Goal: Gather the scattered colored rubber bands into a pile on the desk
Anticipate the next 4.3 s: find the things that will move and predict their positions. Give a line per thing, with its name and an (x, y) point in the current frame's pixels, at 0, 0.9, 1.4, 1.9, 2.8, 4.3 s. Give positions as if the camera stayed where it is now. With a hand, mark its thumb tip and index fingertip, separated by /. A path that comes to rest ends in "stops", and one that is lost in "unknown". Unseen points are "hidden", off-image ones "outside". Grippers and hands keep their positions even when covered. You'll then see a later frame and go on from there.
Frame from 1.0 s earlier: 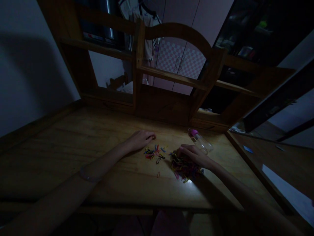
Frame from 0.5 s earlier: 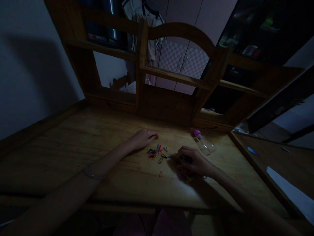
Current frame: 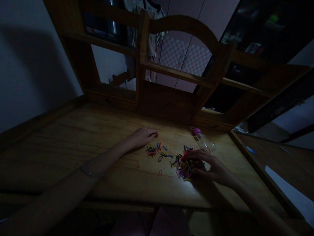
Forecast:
large pile of colored rubber bands: (188, 165) (190, 164) (190, 167) (190, 167) (190, 167) (189, 153)
small cluster of colored rubber bands: (156, 151) (156, 151) (156, 151) (162, 155) (172, 163) hidden
left hand: (155, 135)/(158, 136) (155, 135)/(158, 136) (152, 127)/(155, 128) (147, 122)/(151, 123) (154, 129)/(157, 130) (155, 132)/(159, 133)
right hand: (194, 171)/(189, 158) (196, 157)/(193, 150) (180, 154)/(175, 145) (154, 158)/(153, 157) (162, 149)/(165, 152) (169, 177)/(169, 176)

